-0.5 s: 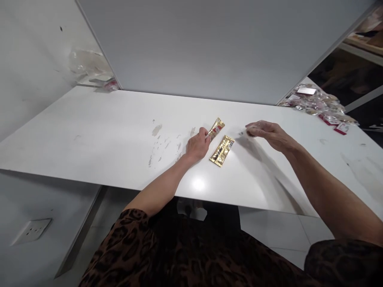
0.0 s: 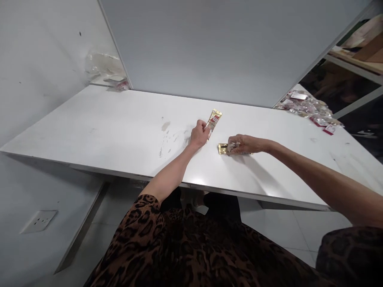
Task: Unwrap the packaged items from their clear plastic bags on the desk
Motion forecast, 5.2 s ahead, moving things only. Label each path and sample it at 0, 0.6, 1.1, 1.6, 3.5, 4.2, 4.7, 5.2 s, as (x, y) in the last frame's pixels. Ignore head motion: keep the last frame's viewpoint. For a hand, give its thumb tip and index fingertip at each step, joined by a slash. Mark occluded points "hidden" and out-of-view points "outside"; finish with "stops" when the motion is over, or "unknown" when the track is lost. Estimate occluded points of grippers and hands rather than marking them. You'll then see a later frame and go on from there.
gold foil sachet: (212, 121) (226, 129) (294, 151) hidden hidden hidden hidden hidden
gold foil sachet: (228, 148) (225, 139) (290, 156) hidden hidden hidden hidden hidden
green and silver foil pouch: (111, 81) (111, 81) (111, 81) (111, 81) (117, 81) (164, 118) (171, 123) (165, 128)
stack of red and white label packets: (122, 85) (122, 85) (122, 85) (122, 85) (126, 87) (169, 131) (183, 144) (208, 129)
crinkled clear plastic bag: (120, 85) (120, 85) (120, 85) (120, 85) (125, 87) (169, 132) (184, 144) (203, 138)
crinkled clear plastic bag: (111, 80) (111, 80) (111, 80) (111, 80) (116, 80) (166, 116) (173, 119) (164, 125)
left hand: (209, 127)/(205, 128) (226, 135)/(222, 133) (232, 147)/(233, 142) (229, 144)/(231, 141) (124, 87)/(119, 86) (158, 137)/(160, 140) (160, 127)/(157, 132) (175, 133)/(167, 120)
right hand: (228, 155)/(231, 150) (228, 128)/(231, 130) (292, 140)/(297, 140) (273, 117)/(281, 117) (169, 159)/(159, 152) (177, 140)/(179, 134) (184, 140)/(194, 138) (209, 136)/(213, 132)

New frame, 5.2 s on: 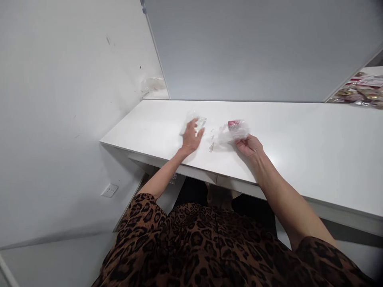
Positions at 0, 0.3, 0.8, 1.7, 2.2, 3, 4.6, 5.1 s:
stack of red and white label packets: (235, 126) (232, 129) (225, 122) (224, 128) (234, 130) hidden (225, 133) (237, 137)
crinkled clear plastic bag: (230, 134) (235, 130) (239, 121) (248, 144) (260, 141) (248, 143) (243, 161) (253, 160)
left hand: (203, 128)/(197, 118) (238, 134)/(234, 125) (233, 119)/(226, 122) (226, 116)/(226, 120) (242, 123)/(243, 123) unknown
right hand: (236, 132)/(241, 128) (233, 137)/(233, 131) (238, 123)/(241, 121) (268, 116)/(269, 107) (270, 98)/(267, 111) (256, 119)/(261, 122) (235, 133)/(243, 135) (253, 123)/(259, 128)

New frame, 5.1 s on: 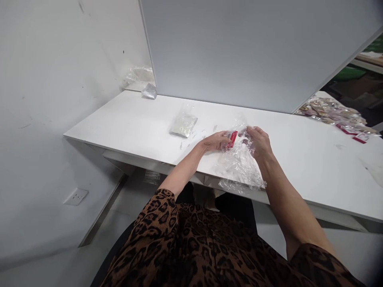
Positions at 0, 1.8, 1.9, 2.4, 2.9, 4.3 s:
green and silver foil pouch: (183, 124) (183, 124) (183, 124) (183, 124) (183, 124) (215, 138)
stack of red and white label packets: (231, 140) (258, 146) (258, 146) (254, 148) (255, 147) (259, 147)
crinkled clear plastic bag: (239, 162) (228, 155) (228, 154) (192, 135) (130, 126) (130, 126)
crinkled clear plastic bag: (184, 121) (184, 121) (184, 121) (184, 121) (184, 121) (207, 134)
left hand: (232, 138)/(237, 135) (211, 128)/(211, 130) (211, 127)/(212, 129) (149, 95)/(150, 97) unknown
right hand: (244, 126)/(248, 132) (264, 142)/(271, 141) (263, 142)/(269, 141) (253, 145)/(251, 145) (254, 144)/(252, 144) (220, 135)/(221, 133)

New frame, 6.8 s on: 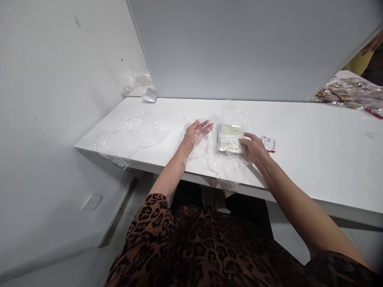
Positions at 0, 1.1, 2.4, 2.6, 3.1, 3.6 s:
green and silver foil pouch: (230, 139) (223, 137) (237, 147) stops
crinkled clear plastic bag: (218, 151) (213, 144) (188, 102) (182, 118) (184, 149) (149, 140)
left hand: (199, 120)/(207, 120) (214, 113)/(216, 102) (185, 46)/(191, 13) (196, 72)/(220, 30) (147, 127)/(140, 114) (132, 135)/(125, 133)
right hand: (239, 140)/(242, 131) (219, 143)/(228, 129) (207, 166)/(212, 142) (210, 151)/(240, 122) (218, 151)/(213, 152) (209, 165)/(207, 152)

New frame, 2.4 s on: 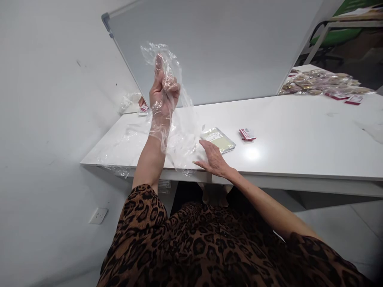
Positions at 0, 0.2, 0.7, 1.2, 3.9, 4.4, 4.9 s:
crinkled clear plastic bag: (172, 112) (166, 124) (171, 149) (143, 147) (132, 145) stops
wrapped silver foil pouch: (143, 112) (143, 112) (143, 112) (143, 112) (161, 119) (179, 121) (175, 124)
stack of red and white label packets: hidden (142, 110) (142, 110) (142, 110) (159, 121) (177, 122) (175, 129)
smooth clear plastic bag: hidden (142, 109) (142, 109) (142, 109) (159, 119) (178, 121) (182, 134)
left hand: (159, 74)/(158, 54) (165, 90)/(171, 66) (137, 133)/(132, 125) (129, 143)/(123, 143) (162, 128)/(156, 122) (183, 126)/(174, 123) (181, 131)/(176, 129)
right hand: (195, 161)/(197, 141) (193, 147)/(211, 120) (191, 143)/(191, 146) (190, 157)/(189, 147) unknown

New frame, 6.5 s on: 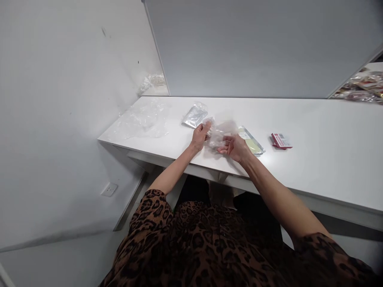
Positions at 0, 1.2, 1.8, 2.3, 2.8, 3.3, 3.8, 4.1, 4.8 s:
stack of red and white label packets: (214, 139) (208, 131) (221, 139) (223, 138) (214, 126) (219, 132) (222, 134) (220, 138) (217, 141)
smooth clear plastic bag: (220, 136) (220, 135) (223, 158) (222, 157) (223, 137) (231, 148) (244, 135) (269, 116) (232, 125)
right hand: (229, 126)/(222, 137) (249, 133)/(249, 127) (218, 141)/(216, 129) (232, 120)/(236, 125) (232, 121)/(225, 127) (231, 124)/(231, 128) (250, 119)/(247, 121) (280, 108)/(272, 111) (251, 115)/(245, 121)

